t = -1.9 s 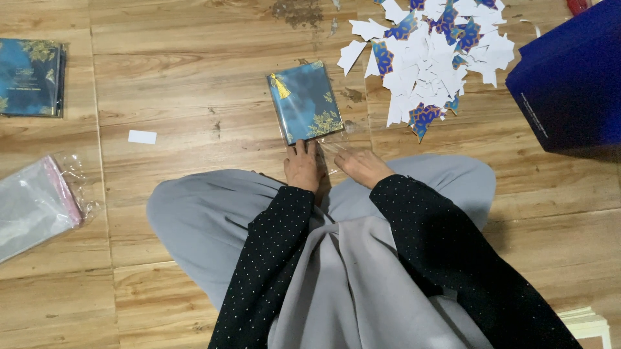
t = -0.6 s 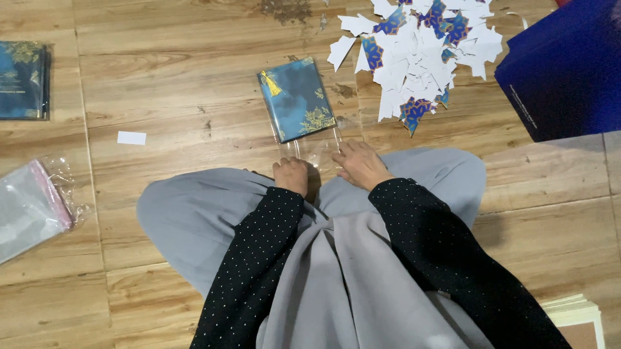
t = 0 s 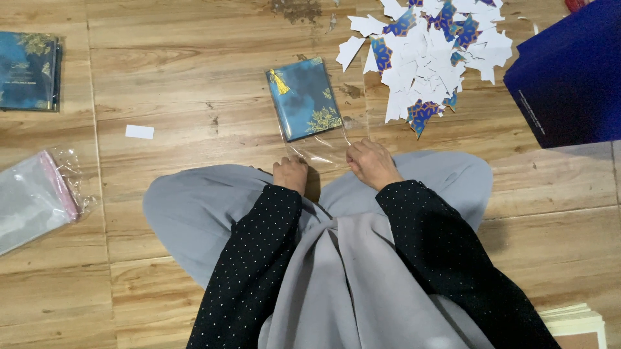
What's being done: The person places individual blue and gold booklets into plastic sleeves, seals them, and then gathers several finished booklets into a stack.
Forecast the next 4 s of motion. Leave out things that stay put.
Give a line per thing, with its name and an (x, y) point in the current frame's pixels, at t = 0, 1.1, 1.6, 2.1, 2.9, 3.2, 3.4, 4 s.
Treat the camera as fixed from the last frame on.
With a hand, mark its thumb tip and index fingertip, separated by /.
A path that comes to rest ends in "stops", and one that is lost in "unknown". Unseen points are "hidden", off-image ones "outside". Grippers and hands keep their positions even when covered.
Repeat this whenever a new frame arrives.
left hand: (292, 175)/(297, 167) (285, 157)/(304, 129) (289, 161)/(303, 132) (285, 158)/(302, 133) (299, 164)/(311, 143) (310, 160)/(312, 156) (308, 153)/(310, 150) (305, 158)/(310, 147)
right hand: (351, 164)/(350, 159) (312, 183)/(314, 175) (311, 185)/(313, 177) (315, 185)/(317, 181) (323, 162)/(324, 160) (325, 157)/(324, 155) (327, 153)/(323, 149) (318, 150)/(317, 147)

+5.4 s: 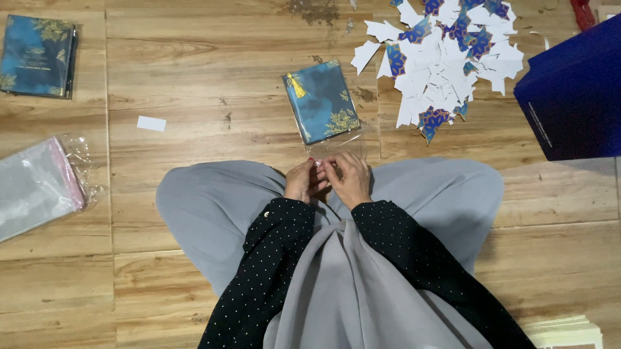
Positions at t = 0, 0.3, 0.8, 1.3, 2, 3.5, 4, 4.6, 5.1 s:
blue and gold booklet in clear plastic sleeve: (322, 102) (323, 101) (322, 101) (323, 102) (324, 104) (327, 99) (347, 106) (347, 106) (322, 103)
left hand: (311, 158)/(317, 162) (312, 159)/(318, 162) (311, 162)/(315, 164) (312, 162)/(315, 163) (307, 158)/(316, 165) (294, 145)/(299, 133) outside (169, 31)/(169, 21) (298, 141)/(308, 126)
right hand: (326, 164)/(326, 164) (323, 165)/(327, 160) (322, 166)/(325, 165) (319, 174)/(325, 171) (337, 163)/(339, 163) (378, 161)/(374, 160) (200, 327)/(190, 308) (285, 236)/(284, 241) (370, 138)/(374, 136)

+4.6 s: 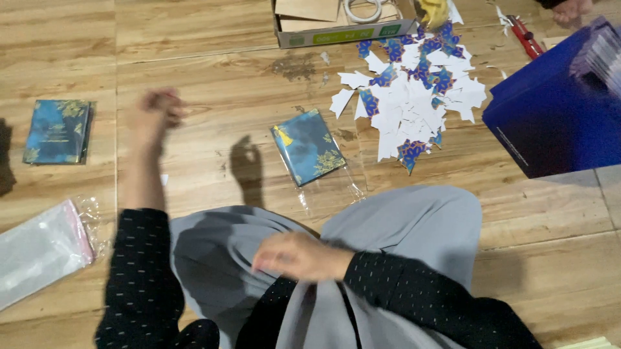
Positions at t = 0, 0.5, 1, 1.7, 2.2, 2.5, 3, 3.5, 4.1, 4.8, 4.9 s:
blue and gold booklet in clear plastic sleeve: (308, 147) (302, 145) (304, 145) (293, 142) (294, 142) (305, 145) (308, 148) (308, 148) stops
left hand: (166, 100)/(166, 92) (285, 181)/(292, 166) (293, 190)/(288, 173) (273, 168)/(272, 177) (281, 182)/(277, 178) (284, 182)/(282, 176) (291, 180)/(288, 183) (289, 180)/(288, 179) (296, 182)/(294, 178) (295, 184)/(289, 176) (295, 185)/(288, 177)
right hand: (266, 263)/(266, 269) (351, 172)/(355, 169) (351, 160)/(349, 167) (324, 160)/(326, 162) (328, 169)/(330, 172) (335, 182)/(337, 181) (345, 171)/(343, 176) (343, 178)/(344, 178) (347, 172)/(348, 175) stops

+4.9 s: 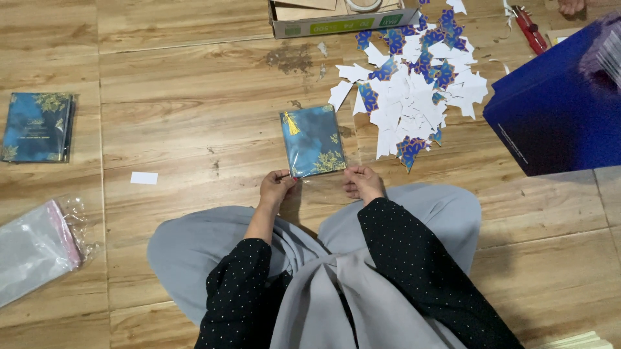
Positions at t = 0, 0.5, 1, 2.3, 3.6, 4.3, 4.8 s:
blue and gold booklet in clear plastic sleeve: (312, 141) (312, 141) (311, 141) (315, 153) (319, 158) stops
left hand: (295, 182)/(287, 174) (286, 187)/(288, 170) (293, 186)/(290, 185) (293, 198)/(294, 195) (289, 168)/(288, 174) (294, 170)/(292, 166) (293, 167)/(292, 166)
right hand: (348, 173)/(351, 170) (354, 178)/(352, 156) (346, 172)/(351, 172) (351, 189)/(354, 188) (352, 161)/(352, 160) stops

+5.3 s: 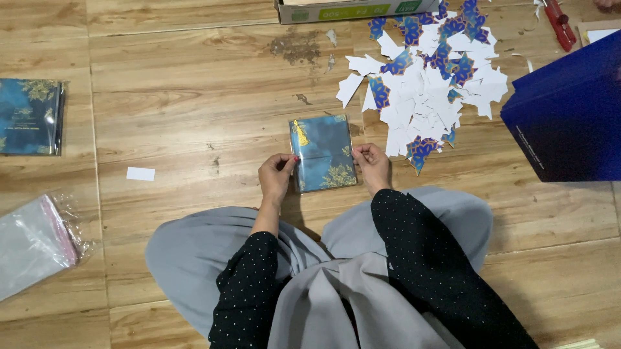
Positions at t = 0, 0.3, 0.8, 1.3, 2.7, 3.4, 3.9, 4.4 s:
blue and gold booklet in clear plastic sleeve: (323, 153) (323, 152) (323, 152) (323, 153) (322, 151) (326, 153) (336, 159) (306, 176)
left hand: (295, 162)/(295, 159) (295, 159)/(294, 159) (294, 159)/(293, 159) (292, 160)/(292, 159) (332, 200)/(320, 158) (303, 186)/(294, 160) (309, 187)/(317, 164) (277, 157)/(283, 169)
right hand: (353, 153)/(355, 152) (355, 151)/(357, 151) (353, 149)/(355, 150) (353, 149)/(355, 150) (325, 191)/(332, 154) (347, 177)/(359, 164) (392, 161)/(376, 163) (343, 194)/(340, 182)

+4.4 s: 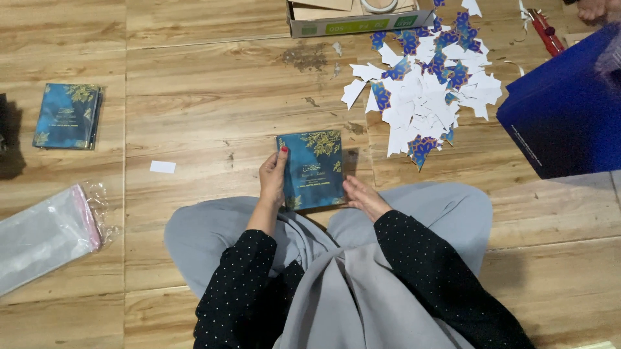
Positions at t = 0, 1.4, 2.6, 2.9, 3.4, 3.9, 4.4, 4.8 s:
blue and gold booklet in clear plastic sleeve: (311, 170) (343, 144) (276, 132) (193, 107) (114, 135) (88, 130) stops
left hand: (285, 146)/(290, 158) (317, 184)/(315, 170) (256, 154)/(255, 159) (169, 133)/(170, 137) (81, 155)/(82, 156) (49, 169)/(52, 174) outside outside
right hand: (345, 183)/(343, 176) (362, 183)/(359, 170) (316, 174)/(314, 163) (316, 196)/(319, 182) (285, 200)/(282, 186) (253, 190)/(250, 177) (217, 194)/(212, 184) (215, 193)/(209, 186)

